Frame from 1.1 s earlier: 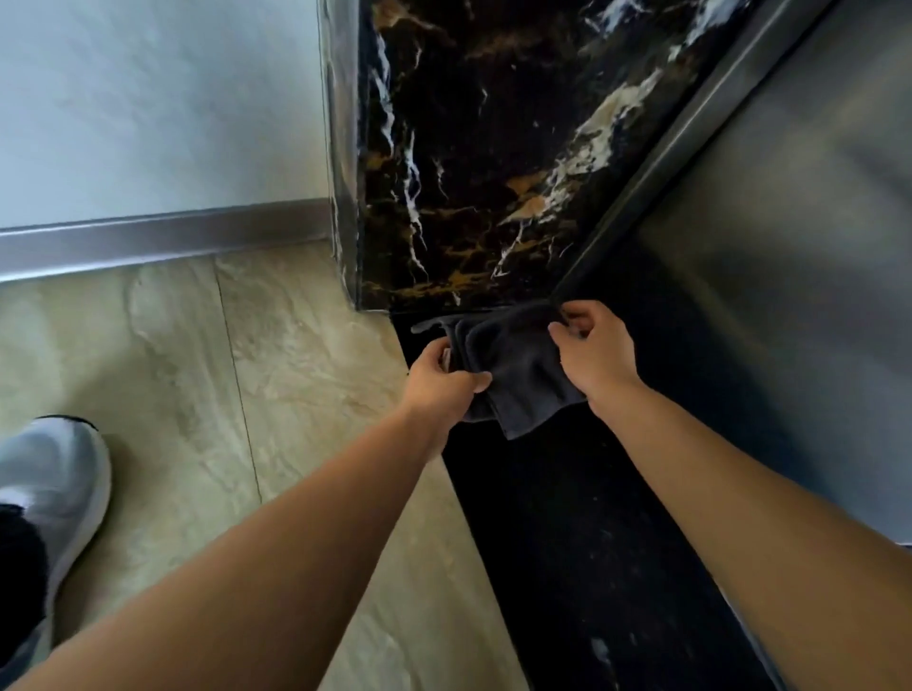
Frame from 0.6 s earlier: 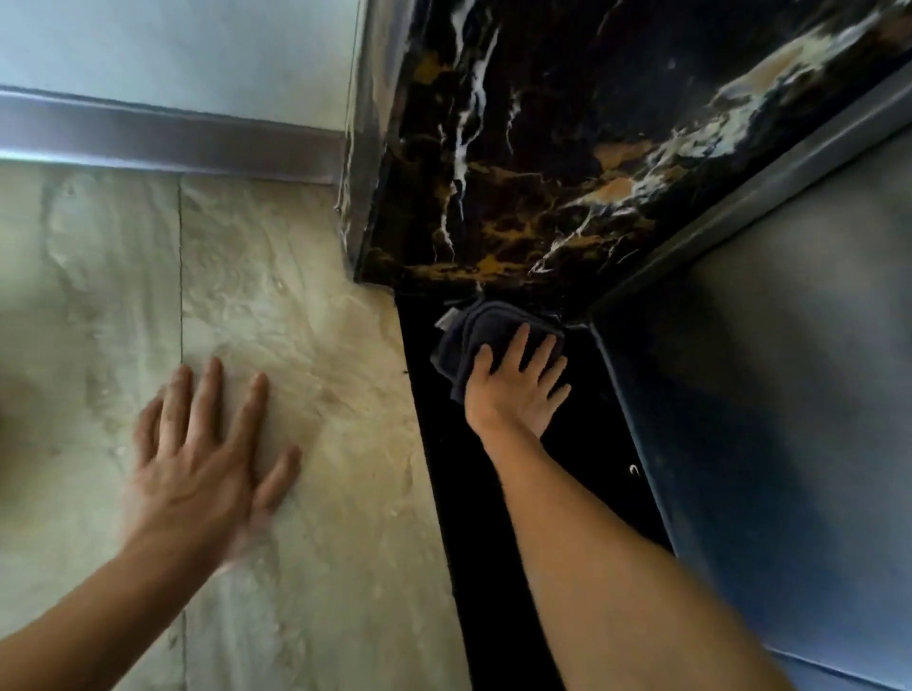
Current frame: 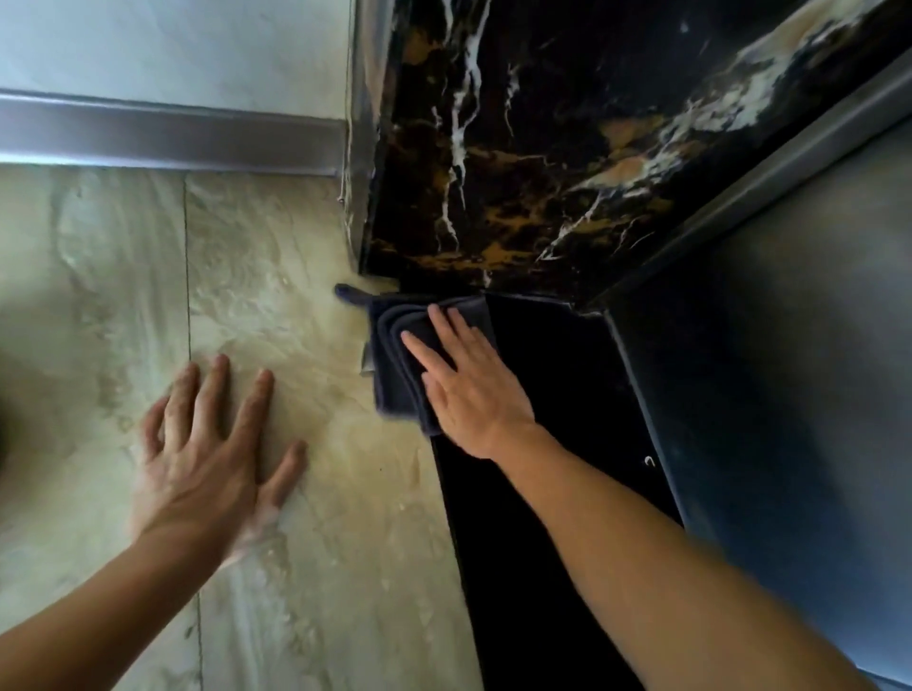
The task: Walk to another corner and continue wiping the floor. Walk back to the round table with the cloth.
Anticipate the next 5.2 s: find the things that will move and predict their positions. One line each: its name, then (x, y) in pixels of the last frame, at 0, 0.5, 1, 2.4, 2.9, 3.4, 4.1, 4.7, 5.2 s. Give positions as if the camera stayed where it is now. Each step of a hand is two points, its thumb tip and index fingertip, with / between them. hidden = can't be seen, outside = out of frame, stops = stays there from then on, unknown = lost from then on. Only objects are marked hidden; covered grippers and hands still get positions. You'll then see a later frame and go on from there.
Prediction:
dark gray cleaning cloth: (428, 359) (376, 353) (366, 355) (246, 197) outside outside hidden hidden hidden
left hand: (301, 442)/(261, 376) (303, 444)/(261, 378) (304, 440)/(261, 374) (77, 401)/(14, 329) (6, 414)/outside outside unknown
right hand: (432, 372)/(414, 330) (360, 397)/(340, 350) (349, 397)/(333, 348) (209, 240)/(217, 198) outside outside unknown

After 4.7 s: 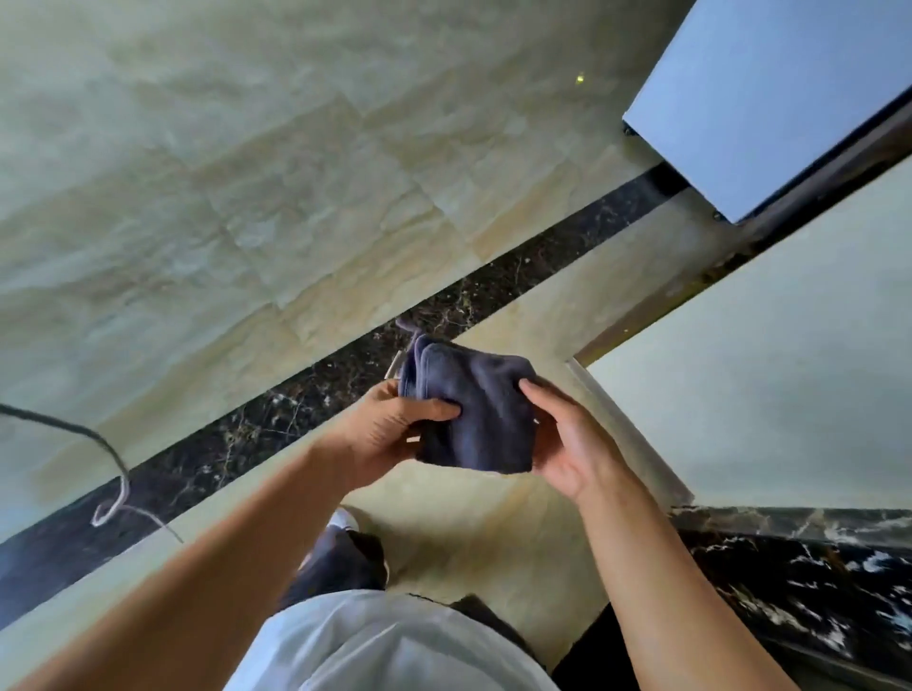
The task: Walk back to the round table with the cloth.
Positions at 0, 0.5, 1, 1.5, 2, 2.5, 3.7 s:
dark gray cleaning cloth: (472, 405) outside outside outside outside outside outside
left hand: (459, 423)/(461, 395) outside outside outside outside outside outside
right hand: (515, 384)/(496, 375) outside outside outside outside outside outside

